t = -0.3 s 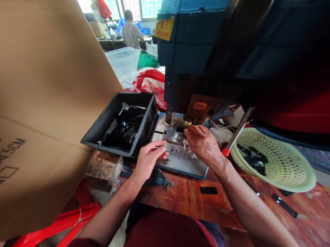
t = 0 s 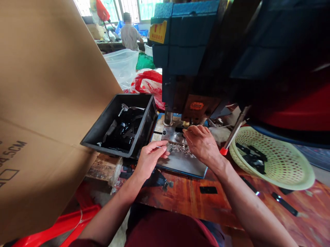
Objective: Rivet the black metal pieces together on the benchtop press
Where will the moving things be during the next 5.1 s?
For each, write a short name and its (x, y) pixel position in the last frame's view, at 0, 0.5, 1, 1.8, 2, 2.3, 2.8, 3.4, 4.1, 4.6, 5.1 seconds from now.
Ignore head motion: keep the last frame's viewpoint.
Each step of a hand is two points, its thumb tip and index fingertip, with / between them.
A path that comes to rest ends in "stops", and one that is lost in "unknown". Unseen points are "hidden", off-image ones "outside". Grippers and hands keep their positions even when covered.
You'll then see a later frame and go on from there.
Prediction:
black metal strip: (180, 130) (180, 129) (180, 130) (183, 130) (184, 130) (184, 130) (185, 131) (184, 129) (181, 130) (181, 143) (179, 162)
left hand: (169, 146)/(168, 142) (172, 146)/(171, 143) (173, 147)/(172, 143) (180, 136)/(182, 131) (178, 131)/(179, 128) (179, 130)/(180, 128) (179, 132)/(183, 131) (176, 130)/(180, 127) (161, 150)/(164, 149) (174, 145)/(175, 145) (180, 160)/(178, 166)
right hand: (187, 135)/(184, 134) (186, 135)/(184, 134) (186, 135)/(183, 136) (191, 131)/(189, 137) (196, 132)/(193, 135) (196, 136)/(194, 140) (202, 138)/(199, 141) (235, 140)/(225, 139) (190, 130)/(190, 129) (187, 139)/(189, 139) (183, 161)/(182, 162)

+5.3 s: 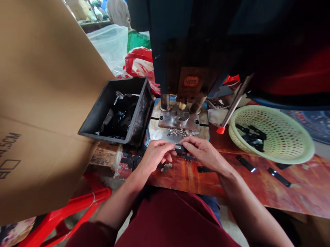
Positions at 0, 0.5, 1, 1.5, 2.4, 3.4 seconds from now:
left hand: (176, 144)/(175, 149) (177, 148)/(178, 155) (157, 138)/(159, 140) (145, 157)/(145, 156) (148, 159)/(148, 159) (144, 164)/(141, 168)
right hand: (183, 143)/(179, 146) (176, 152)/(173, 151) (235, 132)/(236, 125) (175, 134)/(172, 134) (187, 116)/(186, 118) (181, 112)/(183, 115)

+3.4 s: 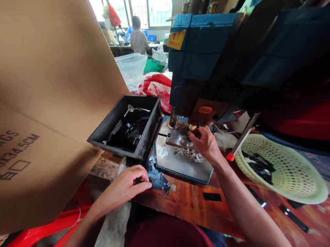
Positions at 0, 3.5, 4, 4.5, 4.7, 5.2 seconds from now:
handful of small black metal plates: hidden hidden hidden hidden (149, 106) (164, 154)

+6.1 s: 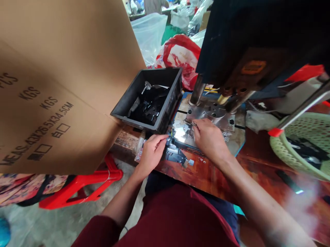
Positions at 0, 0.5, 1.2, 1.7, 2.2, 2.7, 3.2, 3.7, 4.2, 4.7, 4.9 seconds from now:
black metal strip: hidden hidden hidden hidden (184, 157) (228, 174) (289, 182) stops
flat black metal piece: hidden hidden hidden hidden (174, 158) (174, 158) (172, 155) (174, 157) (172, 158) (175, 155) (182, 157)
left hand: (165, 140)/(170, 137) (161, 153)/(164, 146) (158, 154)/(161, 146) (157, 153)/(158, 147) (157, 153)/(157, 147) (164, 150)/(165, 144) (164, 148)/(163, 143) (159, 146)/(160, 146) (163, 157)/(163, 152) (173, 161)/(173, 156) (179, 159)/(179, 155)
right hand: (195, 127)/(189, 125) (175, 159)/(169, 146) (184, 171)/(173, 160) (165, 150)/(169, 150) (188, 163)/(189, 162) (212, 169)/(211, 167) (175, 159)/(179, 159) (178, 160)/(180, 163) (177, 160)/(175, 164) (177, 160)/(177, 164) (183, 157)/(186, 164)

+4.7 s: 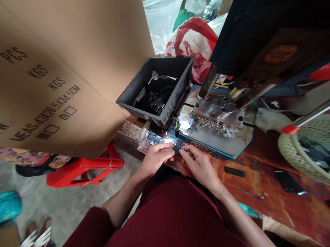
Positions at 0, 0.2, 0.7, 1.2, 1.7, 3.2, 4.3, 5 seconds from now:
flat black metal piece: (178, 147) (186, 148) (192, 154) (188, 153) (199, 156) (218, 126) (230, 104) (219, 125)
left hand: (177, 152)/(176, 147) (182, 150)/(183, 147) (193, 150)/(190, 150) (187, 151)/(183, 151) (197, 143)/(196, 150) (213, 118)/(209, 125) (220, 101)/(224, 100) (212, 120)/(211, 121)
right hand: (181, 151)/(180, 155) (187, 149)/(189, 156) (193, 151)/(197, 163) (193, 153)/(196, 165) (206, 158)/(199, 153) (227, 123)/(225, 139) (235, 109)/(234, 104) (227, 129)/(227, 123)

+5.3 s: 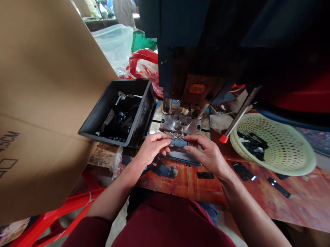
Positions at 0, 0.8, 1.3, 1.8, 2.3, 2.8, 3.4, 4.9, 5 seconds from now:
flat black metal piece: (179, 143) (183, 117) stops
left hand: (173, 140)/(173, 140) (178, 115)/(179, 115) (175, 117)/(177, 115) stops
right hand: (185, 146)/(184, 139) (188, 119)/(187, 115) (187, 119)/(185, 117) (188, 122)/(183, 118) (188, 123)/(184, 116) (188, 125)/(185, 117) (186, 127)/(185, 118) (189, 119)/(188, 115) (188, 120)/(187, 116)

